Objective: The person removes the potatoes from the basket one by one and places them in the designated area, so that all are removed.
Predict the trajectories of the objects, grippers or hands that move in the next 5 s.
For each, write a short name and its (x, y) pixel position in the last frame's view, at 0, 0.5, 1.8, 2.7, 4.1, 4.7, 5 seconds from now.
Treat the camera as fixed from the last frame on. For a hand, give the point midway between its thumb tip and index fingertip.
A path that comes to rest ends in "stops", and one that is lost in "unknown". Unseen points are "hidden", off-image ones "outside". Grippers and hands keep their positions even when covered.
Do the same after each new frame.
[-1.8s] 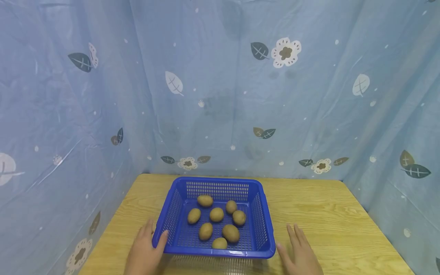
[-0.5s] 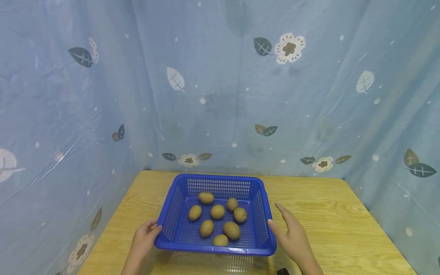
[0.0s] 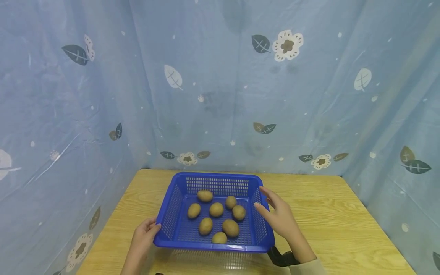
right hand: (259, 197) (248, 192) (241, 198) (240, 206) (241, 213) stops

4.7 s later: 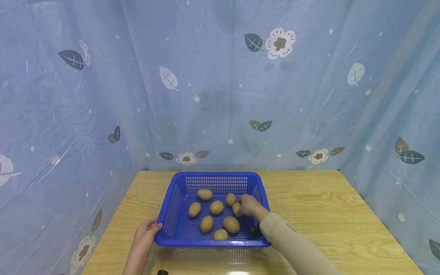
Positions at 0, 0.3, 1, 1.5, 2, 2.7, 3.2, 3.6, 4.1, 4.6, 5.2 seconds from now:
round brown potato: (238, 209) (238, 209) (238, 208) (238, 202) (237, 194) (239, 182) (247, 178) (255, 174) (267, 173) (279, 177) (283, 188)
right hand: (239, 211) (239, 212) (240, 212) (240, 206) (237, 195) (238, 183) (247, 177) (256, 174) (268, 171) (280, 174) (284, 185)

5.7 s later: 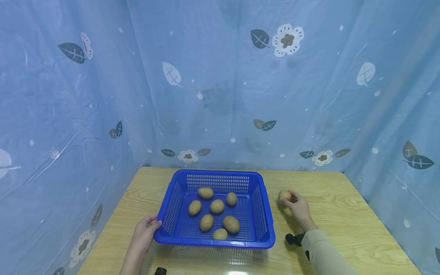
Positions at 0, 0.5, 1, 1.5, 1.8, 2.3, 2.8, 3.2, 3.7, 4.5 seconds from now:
right hand: (287, 195) (287, 198) (287, 199) (287, 199) (287, 199) (288, 199) (289, 198) (292, 198) (291, 192) (280, 183)

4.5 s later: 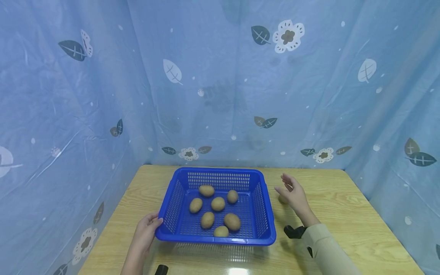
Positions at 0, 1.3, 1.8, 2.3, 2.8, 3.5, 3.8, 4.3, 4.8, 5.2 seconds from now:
right hand: (281, 181) (274, 175) (273, 173) (269, 172) (265, 171) (262, 170) (260, 170) (257, 170) (250, 170) (245, 170)

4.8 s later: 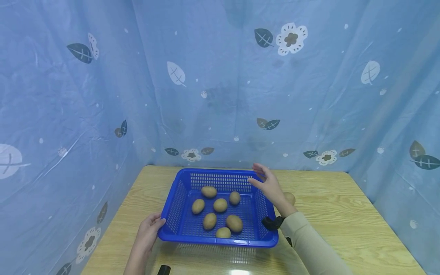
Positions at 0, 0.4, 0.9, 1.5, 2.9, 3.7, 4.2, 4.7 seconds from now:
right hand: (253, 171) (247, 171) (240, 172) (235, 173) (234, 185) (236, 191) (235, 194) (235, 196)

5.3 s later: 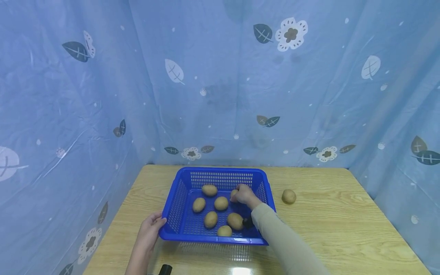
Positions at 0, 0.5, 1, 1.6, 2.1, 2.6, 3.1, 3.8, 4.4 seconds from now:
small brown potato: (235, 196) (235, 195) (235, 195) (235, 195) (234, 193) (233, 187) (232, 181) (236, 175) (243, 173)
right hand: (235, 196) (234, 197) (235, 196) (234, 196) (234, 195) (232, 188) (230, 181) (234, 175) (242, 173)

